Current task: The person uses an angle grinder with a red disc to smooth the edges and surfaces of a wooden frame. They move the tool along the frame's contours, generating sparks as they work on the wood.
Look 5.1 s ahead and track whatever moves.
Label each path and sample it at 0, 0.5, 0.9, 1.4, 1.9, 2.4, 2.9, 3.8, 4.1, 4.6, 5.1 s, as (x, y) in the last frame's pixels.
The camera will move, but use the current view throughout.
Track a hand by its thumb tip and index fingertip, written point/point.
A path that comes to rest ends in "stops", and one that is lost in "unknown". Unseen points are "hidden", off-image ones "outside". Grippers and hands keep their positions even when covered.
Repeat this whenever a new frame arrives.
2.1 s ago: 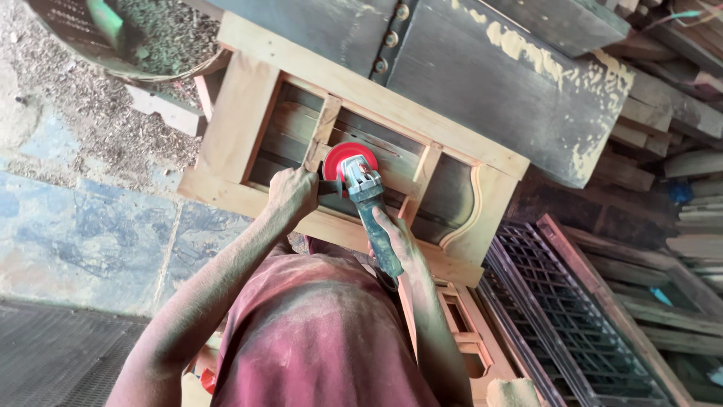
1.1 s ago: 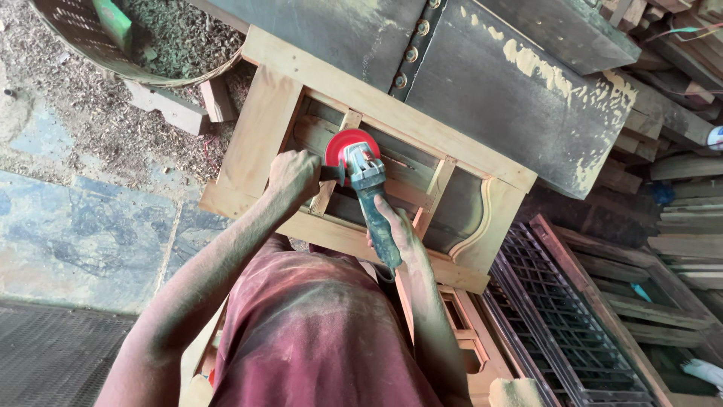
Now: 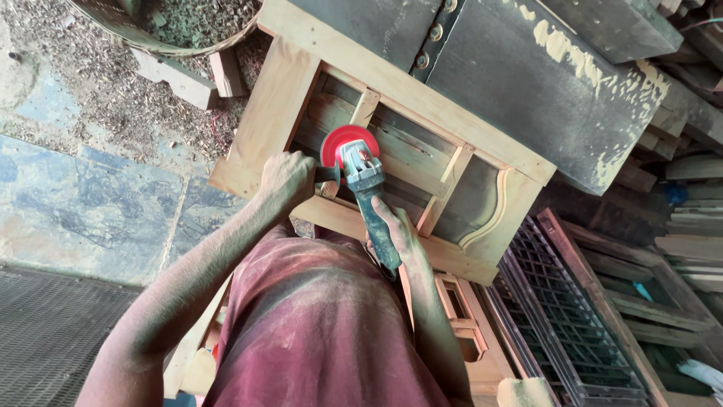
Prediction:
angle grinder with red disc: (365, 181) (373, 191) (372, 214) (379, 216) (386, 210) (385, 211) (383, 207) (381, 205) (381, 204) (386, 203) (395, 185)
left hand: (307, 175)/(304, 176) (312, 189)/(311, 187) (315, 218)/(309, 215) (324, 232)/(320, 228) (338, 233)/(326, 228) (349, 234)/(327, 231) (350, 232)/(327, 230) (354, 234)/(333, 236) (353, 232)/(332, 234) (348, 231)/(336, 231) (350, 213)/(345, 213)
right hand: (379, 199)/(369, 221) (369, 231)/(379, 224) (373, 248)/(379, 229) (388, 246)/(394, 227) (393, 242)/(400, 224) (394, 243)/(400, 224) (395, 238)/(402, 223) (397, 237)/(406, 222) (398, 235)/(406, 220) (402, 234)/(411, 220) (411, 217)/(417, 206)

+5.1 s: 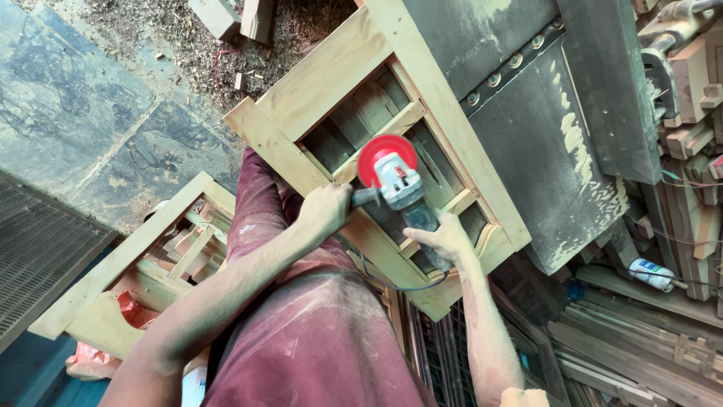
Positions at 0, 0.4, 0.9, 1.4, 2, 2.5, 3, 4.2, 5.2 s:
angle grinder with red disc: (404, 198) (408, 192) (402, 192) (400, 208) (406, 206) (403, 204) (391, 208) (414, 189) (404, 197)
left hand: (349, 203)/(344, 200) (355, 201)/(348, 200) (348, 206)/(343, 203) (344, 218)/(337, 216) (351, 219)/(343, 215) (345, 223)/(340, 221) (338, 228)/(332, 225) (357, 210)/(352, 204) (351, 218)/(345, 212)
right hand: (407, 234)/(414, 226) (413, 229)/(421, 219) (408, 231)/(417, 220) (406, 242)/(413, 228) (412, 242)/(419, 229) (409, 240)/(417, 227) (402, 244)/(406, 224) (419, 228)/(427, 213) (415, 236)/(421, 217)

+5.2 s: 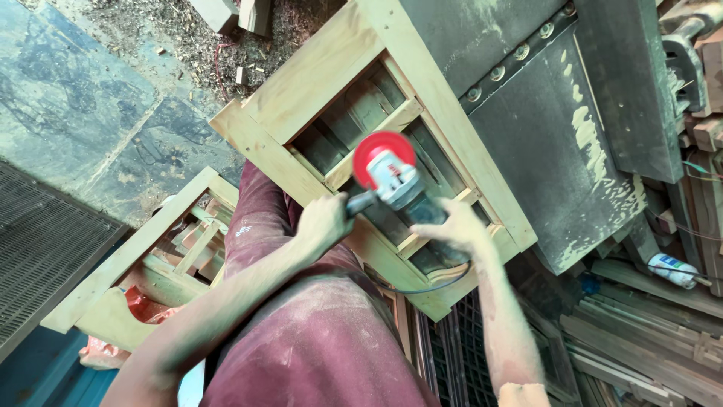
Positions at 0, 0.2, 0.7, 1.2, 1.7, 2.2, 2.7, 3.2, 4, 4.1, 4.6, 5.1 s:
angle grinder with red disc: (403, 192) (388, 205) (421, 202) (403, 279) (403, 276) (398, 253) (392, 249) (394, 246) (390, 239) stops
left hand: (349, 215)/(343, 210) (334, 222)/(328, 222) (362, 192)/(358, 187) (375, 232)/(372, 227) (438, 251)/(447, 242) (440, 206)/(444, 208) (432, 200)/(434, 202) (430, 200)/(433, 203) (427, 192)/(429, 196) stops
right hand: (414, 232)/(421, 212) (402, 242)/(409, 223) (418, 245)/(426, 237) (380, 307)/(385, 301) (377, 275)/(371, 267) (392, 251)/(384, 247) (389, 240)/(381, 239) (390, 236)/(383, 236) (386, 229)/(378, 228) stops

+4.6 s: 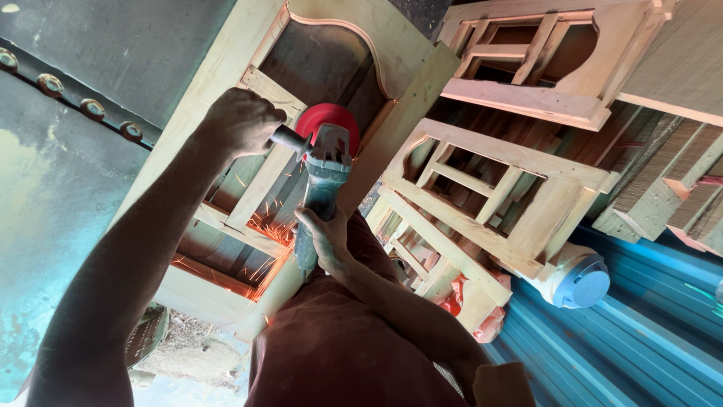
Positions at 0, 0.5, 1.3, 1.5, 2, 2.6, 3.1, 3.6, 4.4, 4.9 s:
angle grinder with red disc: (327, 174) (324, 172) (326, 171) (325, 170) (327, 167) (323, 183) (327, 171) (324, 170) (314, 165) (342, 163)
left hand: (260, 139)/(264, 129) (256, 136)/(260, 128) (258, 135)/(263, 128) (258, 135)/(263, 126) (257, 131)/(262, 123) (258, 151)/(263, 140) (259, 132)/(264, 125) (256, 135)/(259, 126) (245, 135)/(245, 127) (272, 165)/(268, 169)
right hand: (298, 210)/(305, 208) (297, 208)/(302, 209) (297, 208)/(302, 206) (298, 207)/(304, 207) (302, 202)/(305, 203) (296, 221)/(303, 218) (301, 207)/(307, 207) (297, 207)/(304, 206) (292, 208)/(300, 205) (347, 196)/(352, 190)

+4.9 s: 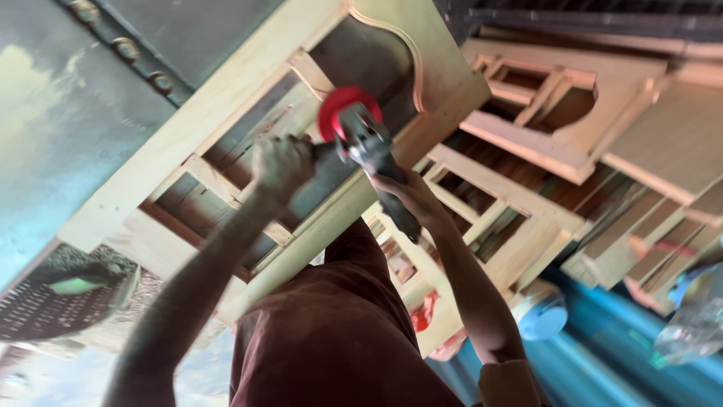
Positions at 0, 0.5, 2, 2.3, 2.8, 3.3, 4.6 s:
angle grinder with red disc: (372, 155) (351, 136) (405, 150) (407, 150) (417, 153) (388, 117) (410, 148)
left hand: (305, 149)/(299, 154) (291, 143)/(289, 146) (352, 183)/(351, 186) (354, 180)/(354, 183) (360, 181)/(361, 178) (331, 147)/(330, 150) (354, 181)/(354, 178)
right hand: (376, 180)/(377, 180) (360, 158)/(365, 167) (417, 174)/(420, 172) (419, 178)/(421, 176) (432, 181)/(433, 178) (405, 151)/(414, 151) (423, 178)/(428, 169)

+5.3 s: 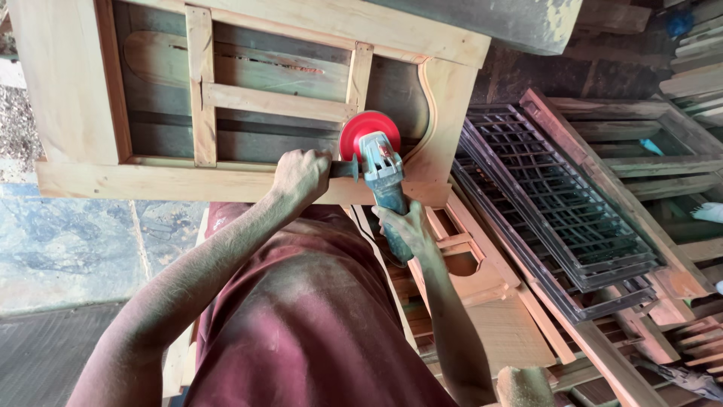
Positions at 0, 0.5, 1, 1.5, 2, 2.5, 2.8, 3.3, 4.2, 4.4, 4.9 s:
angle grinder with red disc: (384, 180) (386, 164) (460, 164) (509, 216) (618, 300) (589, 307) (575, 277) (556, 252) (487, 155) (387, 85) (97, 0)
light wooden window frame: (258, 99) (258, 99) (259, 94) (266, 92) (266, 116) (241, 97) (263, 82) (276, 82) (260, 59) (251, 58) (251, 58)
left hand: (322, 164)/(320, 166) (324, 148)/(323, 144) (308, 197)/(312, 148) (288, 195)/(306, 156) (273, 200)/(321, 130) (265, 18)/outside (307, 19)/outside (306, 109)/(310, 71) (294, 76)/(302, 39) (220, 77)/outside (13, 41)/outside
right hand: (377, 209)/(382, 210) (375, 197)/(379, 197) (431, 193)/(429, 193) (467, 228)/(467, 224) (551, 293)/(542, 285) (535, 295)/(527, 283) (517, 271)/(506, 262) (506, 256)/(496, 252) (450, 182)/(440, 181) (362, 143)/(358, 149) (109, 55)/(140, 57)

